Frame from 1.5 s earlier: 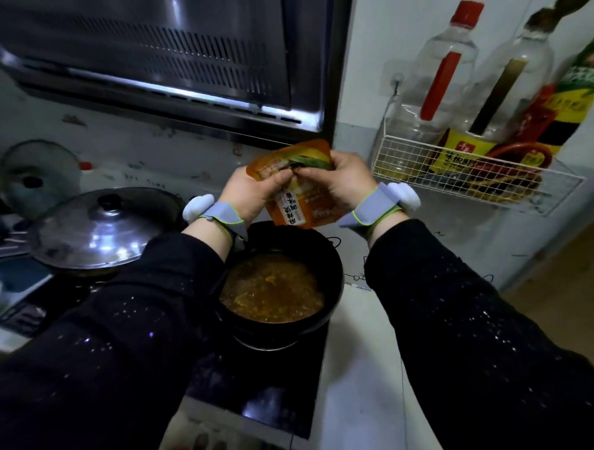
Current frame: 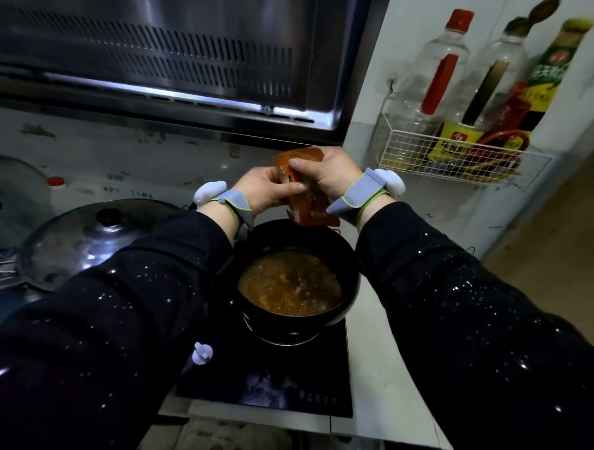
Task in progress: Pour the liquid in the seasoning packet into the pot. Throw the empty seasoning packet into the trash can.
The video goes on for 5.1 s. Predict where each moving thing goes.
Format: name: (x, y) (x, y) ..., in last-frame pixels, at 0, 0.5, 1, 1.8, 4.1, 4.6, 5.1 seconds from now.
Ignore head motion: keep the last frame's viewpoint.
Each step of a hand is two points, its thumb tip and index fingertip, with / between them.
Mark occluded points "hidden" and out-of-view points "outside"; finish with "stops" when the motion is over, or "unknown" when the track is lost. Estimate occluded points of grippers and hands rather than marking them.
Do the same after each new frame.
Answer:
orange seasoning packet: (306, 187) (312, 184) (316, 185) (316, 181) (76, 355) outside outside
left hand: (302, 189)/(300, 184) (306, 185)/(305, 189) (307, 201)/(304, 199) (309, 214)/(304, 211) (39, 418)/(37, 405) outside outside
right hand: (289, 165)/(289, 163) (292, 175)/(291, 160) (297, 172)/(298, 159) (296, 170)/(296, 157) (109, 341)/(112, 346) unknown

